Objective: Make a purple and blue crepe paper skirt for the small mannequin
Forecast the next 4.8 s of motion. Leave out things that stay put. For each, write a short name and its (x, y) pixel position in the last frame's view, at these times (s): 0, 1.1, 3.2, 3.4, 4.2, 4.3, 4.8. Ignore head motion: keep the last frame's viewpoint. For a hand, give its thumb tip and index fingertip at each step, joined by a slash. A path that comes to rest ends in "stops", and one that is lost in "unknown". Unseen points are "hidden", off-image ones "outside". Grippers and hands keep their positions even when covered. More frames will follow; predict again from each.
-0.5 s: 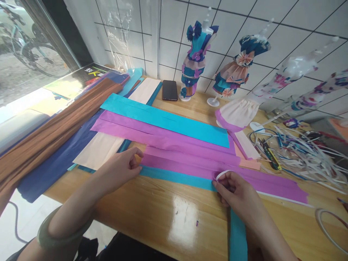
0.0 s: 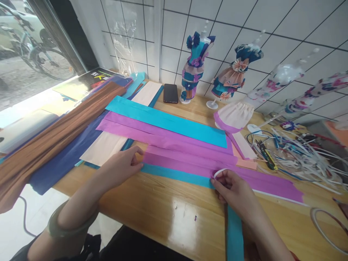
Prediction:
narrow blue crepe paper strip: (206, 182) (207, 183) (220, 187) (220, 187) (223, 185) (224, 184) (219, 186)
purple crepe paper strip: (208, 166) (208, 166) (218, 174) stops
smartphone in pinkish case: (344, 210) (344, 210) hidden outside stops
white tape backing strip: (220, 172) (223, 178) (319, 221) stops
left hand: (142, 164)/(143, 158) (176, 196)/(177, 177) (200, 183)/(206, 183) (201, 183)/(206, 182) (208, 193)/(205, 183) (207, 194)/(206, 183) (206, 194)/(203, 185)

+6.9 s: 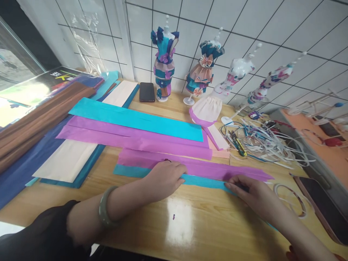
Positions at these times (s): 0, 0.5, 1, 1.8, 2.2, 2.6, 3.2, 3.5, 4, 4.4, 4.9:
left hand: (183, 180)/(184, 176) (183, 179)/(182, 177) (186, 186)/(189, 177) (188, 202)/(191, 178) (189, 201)/(190, 177) (189, 201)/(189, 176) (189, 201)/(190, 176) (189, 201)/(190, 176) (188, 202)/(189, 177) (189, 201)/(188, 178) (188, 199)/(187, 178)
right hand: (226, 184)/(232, 193) (230, 182)/(233, 189) (228, 181)/(232, 190) (227, 181)/(231, 188) (227, 180)/(230, 187) (226, 179)/(230, 187) (225, 178)/(231, 186) (226, 177)/(231, 185) (229, 178)/(233, 183) (237, 182)/(235, 177) (202, 200)/(196, 182)

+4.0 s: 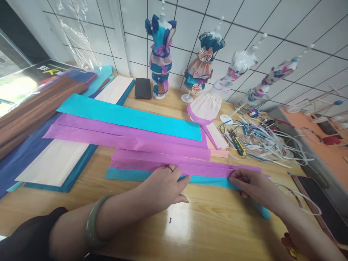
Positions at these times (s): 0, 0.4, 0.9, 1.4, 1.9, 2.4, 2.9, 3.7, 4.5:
left hand: (186, 204)/(186, 178) (187, 203)/(186, 179) (186, 201)/(185, 179) (185, 200)/(185, 179) (182, 197)/(176, 185) (173, 185)/(170, 184) (169, 175)/(172, 179) (170, 171)/(171, 179) (172, 169)/(171, 174)
right hand: (227, 178)/(231, 183) (236, 183)/(234, 178) (200, 202)/(194, 184) (206, 203)/(204, 181) (190, 205)/(188, 182) (194, 202)/(191, 178) (221, 198)/(217, 184) (238, 186)/(235, 178) (272, 201)/(274, 199)

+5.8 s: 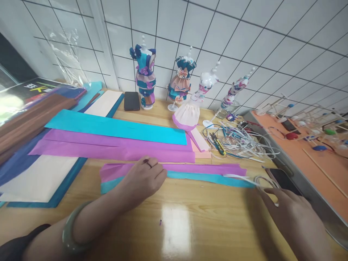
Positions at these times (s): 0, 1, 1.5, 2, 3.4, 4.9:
narrow blue crepe paper strip: (177, 175) (171, 175) (170, 177) (172, 176) (166, 177) (163, 177)
white tape backing strip: (242, 178) (247, 178) hidden hidden (270, 207) (274, 213)
left hand: (160, 173)/(164, 175) (159, 172)/(162, 175) (160, 173)/(160, 178) (154, 176)/(155, 181) (212, 182)/(206, 176) (212, 181)/(207, 175)
right hand: (260, 191)/(263, 192) (257, 185)/(257, 186) unknown

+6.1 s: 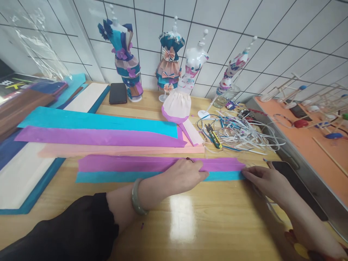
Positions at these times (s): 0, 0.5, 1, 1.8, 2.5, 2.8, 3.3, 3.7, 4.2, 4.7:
narrow blue crepe paper strip: (152, 175) (152, 175) (152, 175) (152, 175) (152, 175) (152, 175) (152, 175) (152, 175) (152, 175) (167, 179)
purple crepe paper strip: (160, 164) (160, 164) (160, 164) (160, 164) (160, 164) (160, 164) (160, 164) (160, 164) (160, 164) (146, 162)
left hand: (197, 176)/(201, 175) (200, 177)/(200, 175) (200, 177)/(199, 175) (200, 177)/(200, 175) (200, 177)/(201, 175) (199, 177)/(202, 175) (197, 177)/(201, 176) (197, 177)/(198, 176) (187, 157)/(181, 156) (187, 171)/(181, 166)
right hand: (243, 171)/(245, 177) (243, 173)/(245, 173) (222, 193)/(217, 179) (237, 192)/(240, 176) (240, 192)/(234, 187) (242, 191)/(238, 187) (239, 191)/(234, 186) (234, 192)/(226, 188) (205, 196)/(197, 192) (205, 202)/(194, 199)

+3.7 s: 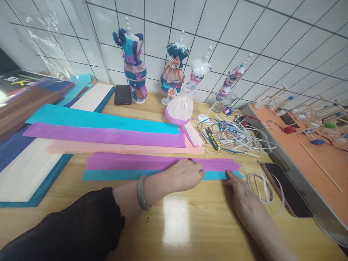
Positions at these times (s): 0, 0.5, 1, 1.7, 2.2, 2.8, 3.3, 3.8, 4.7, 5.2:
narrow blue crepe paper strip: (152, 173) (152, 173) (169, 178) (167, 187) (170, 191) (176, 202) (182, 215) (160, 187) (151, 175) (150, 174)
purple crepe paper strip: (163, 163) (163, 163) (149, 160) (168, 179) (168, 182) (174, 191) (180, 202) (157, 177) (168, 164) (151, 165)
thin roll of double-sided tape: (260, 188) (260, 188) (260, 188) (258, 186) (259, 186) (256, 185) (252, 181) (250, 189) stops
white tape backing strip: (281, 193) (281, 193) (281, 193) (279, 186) (279, 186) (279, 186) (281, 187) (271, 187) (253, 187) (253, 187)
yellow and black cutter: (213, 139) (213, 139) (213, 139) (213, 139) (213, 139) (213, 139) (213, 139) (213, 139) (239, 137) (245, 196)
left hand: (197, 175)/(198, 175) (189, 157)/(182, 156) (188, 170)/(182, 165) (200, 183)/(188, 177) (206, 188)/(193, 180) (222, 193)/(212, 188) (245, 207)/(223, 199) (189, 184)/(174, 173) (167, 176)/(163, 165) (166, 176)/(162, 163)
right hand: (231, 190)/(224, 187) (205, 193)/(197, 190) (206, 198)/(195, 195) (251, 193)/(249, 188) (254, 195)/(253, 190) (250, 194)/(248, 190) (237, 185)/(241, 180) (239, 176)/(237, 173) (243, 142)/(243, 144) (247, 204)/(243, 209)

